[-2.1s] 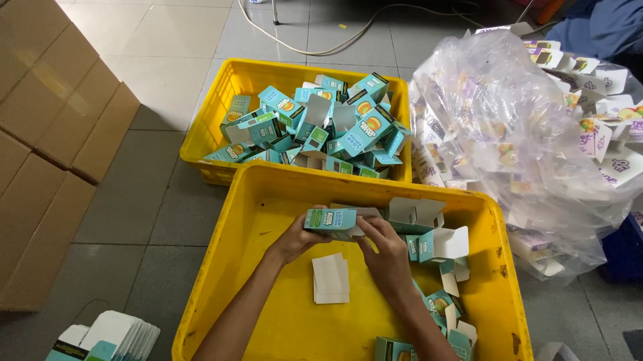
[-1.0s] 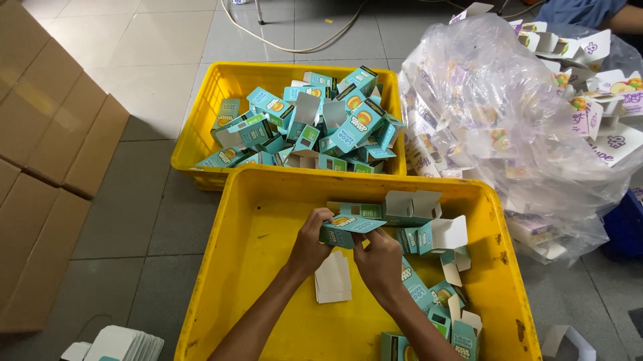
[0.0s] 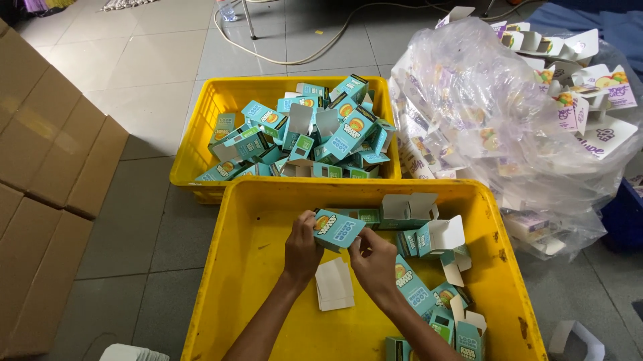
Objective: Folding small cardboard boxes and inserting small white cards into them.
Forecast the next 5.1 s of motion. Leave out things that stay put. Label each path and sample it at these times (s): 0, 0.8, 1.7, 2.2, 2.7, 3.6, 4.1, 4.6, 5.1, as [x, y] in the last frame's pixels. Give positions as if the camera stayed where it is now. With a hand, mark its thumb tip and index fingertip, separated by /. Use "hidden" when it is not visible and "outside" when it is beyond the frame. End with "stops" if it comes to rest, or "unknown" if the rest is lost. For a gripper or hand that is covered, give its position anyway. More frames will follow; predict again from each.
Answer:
teal printed cardboard box: [337, 230] [334, 241] [334, 243] [336, 241] [330, 233] [337, 238] [332, 234] [373, 201] [387, 165]
left hand: [325, 233]/[317, 223] [334, 251]/[327, 234] [335, 250]/[326, 235] [336, 248]/[327, 234] [331, 243]/[322, 225] [334, 250]/[325, 230] [335, 244]/[320, 227] [337, 246]/[313, 209] [324, 288]/[322, 259]
right hand: [357, 239]/[350, 235] [340, 254]/[338, 251] [351, 254]/[351, 259] [342, 257]/[337, 265] [334, 251]/[342, 232] [339, 253]/[335, 264] [336, 248]/[338, 244] [349, 213]/[386, 191] [377, 269]/[378, 257]

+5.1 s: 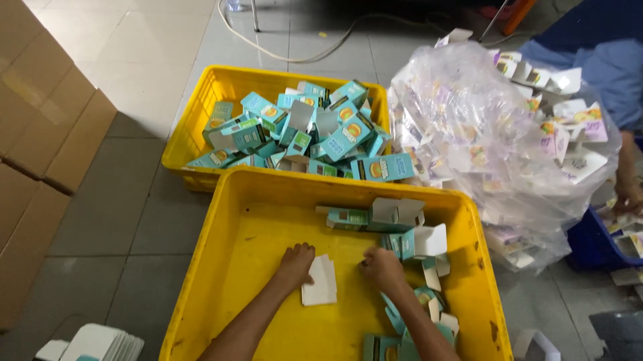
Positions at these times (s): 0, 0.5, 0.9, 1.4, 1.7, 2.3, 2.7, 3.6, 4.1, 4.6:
teal printed cardboard box: [347, 219] [347, 219] [347, 218] [304, 224] [322, 223] [309, 235] [324, 230] [340, 227] [348, 227] [353, 234]
small white card: [320, 280] [341, 253] [365, 236] [365, 231] [370, 232] [352, 246] [349, 244] [358, 239] hidden hidden
left hand: [309, 284]/[310, 255] [319, 223]/[319, 228] [346, 220]/[338, 218] [310, 230]/[279, 207] [319, 240]/[315, 210] [312, 257]/[301, 220] [318, 245]/[313, 226] [336, 244]/[330, 227] [344, 242]/[335, 227] [346, 247]/[342, 230]
right hand: [363, 269]/[365, 258] [347, 263]/[348, 257] [364, 243]/[365, 231] [361, 243]/[365, 227] [362, 241]/[369, 226] [362, 225]/[345, 235] [347, 241]/[349, 239] [347, 238]/[351, 228] [348, 237]/[351, 239] [355, 241]/[351, 249]

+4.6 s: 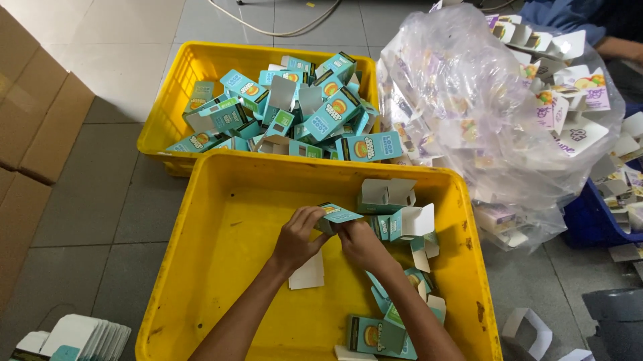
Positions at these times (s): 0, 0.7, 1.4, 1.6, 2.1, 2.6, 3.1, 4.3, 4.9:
teal printed cardboard box: [337, 219] [340, 216] [327, 210] [328, 209] [333, 212] [332, 214] [334, 216] [334, 218] [325, 232]
left hand: [331, 231]/[326, 214] [334, 231]/[329, 214] [327, 222]/[317, 202] [327, 222]/[318, 204] [331, 225]/[323, 214] [332, 229]/[322, 217] [336, 231]/[321, 215] [339, 232]/[324, 218] [315, 235]/[316, 230]
right hand: [340, 226]/[336, 233] [341, 225]/[336, 220] [347, 210]/[348, 207] [339, 221]/[341, 212] [339, 222]/[340, 216] [338, 217]/[336, 226] [339, 221]/[342, 225] [342, 224]/[349, 239] [331, 238]/[342, 239]

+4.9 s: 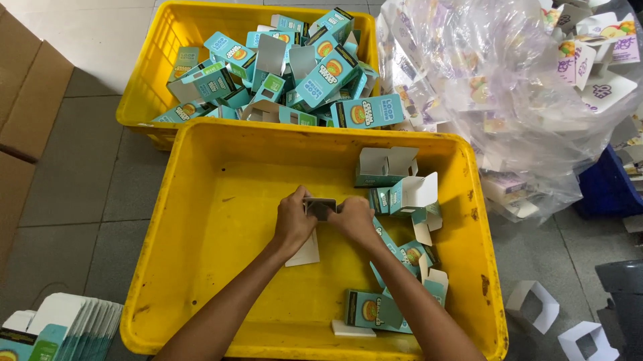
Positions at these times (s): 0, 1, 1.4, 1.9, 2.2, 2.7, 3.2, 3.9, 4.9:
teal printed cardboard box: [320, 208] [325, 198] [322, 203] [321, 200] [324, 199] [322, 201] [325, 195] [324, 194] [323, 189]
right hand: [327, 214]/[339, 215] [336, 196]/[341, 202] [332, 199]/[341, 196] [328, 204]/[335, 198] [329, 200]/[338, 197] [327, 204]/[334, 202] [332, 204]/[341, 204] [325, 209]/[335, 201] [325, 199]/[335, 193]

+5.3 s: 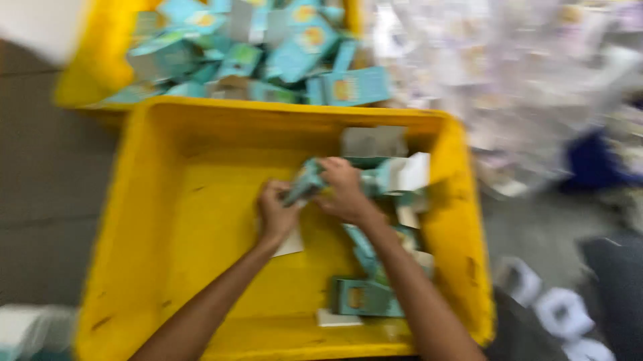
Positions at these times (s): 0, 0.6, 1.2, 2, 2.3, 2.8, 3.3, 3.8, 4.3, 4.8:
teal printed cardboard box: [304, 183] [305, 179] [309, 181] [312, 190] [310, 193] [310, 194] [309, 192] [313, 189] [313, 190] [258, 76]
left hand: [300, 202]/[288, 191] [296, 200]/[286, 191] [305, 199]/[291, 193] [308, 198]/[297, 193] [303, 202]/[301, 190] [308, 206]/[302, 193] [310, 202]/[302, 191] [304, 208]/[303, 183] [296, 182]/[288, 144] [269, 201]/[256, 188]
right hand: [315, 199]/[315, 174] [310, 193]/[316, 178] [312, 194]/[318, 187] [307, 201]/[312, 198] [309, 207]/[318, 198] [314, 209]/[321, 205] [314, 206]/[317, 202] [318, 191]/[326, 202] [320, 196]/[318, 177] [333, 197]/[334, 169]

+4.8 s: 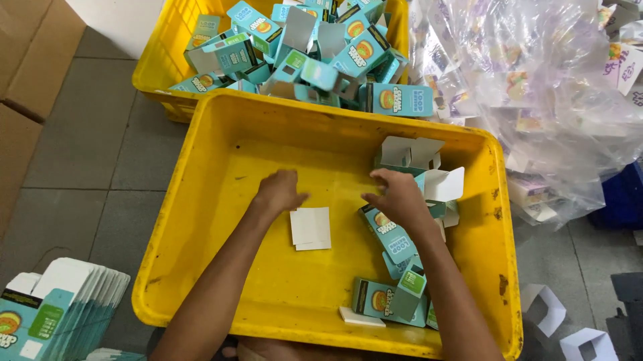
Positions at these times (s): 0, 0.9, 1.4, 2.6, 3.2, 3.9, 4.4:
teal printed cardboard box: [389, 233] [347, 182] [296, 138] [289, 144] [291, 147] [301, 154] [305, 161]
small white card: [310, 228] [310, 228] [310, 228] [330, 203] [334, 193] [340, 188] [337, 180]
left hand: [304, 196]/[293, 183] [342, 153]/[338, 163] [284, 119]/[284, 136] [271, 128]/[280, 142] [273, 133]/[278, 145] [281, 139]/[277, 155] [287, 146]/[286, 160]
right hand: [367, 199]/[372, 174] [343, 172]/[358, 161] [335, 210]/[341, 198] [335, 194]/[330, 184] [341, 193]/[335, 180] [343, 187]/[342, 165] [333, 199]/[342, 158]

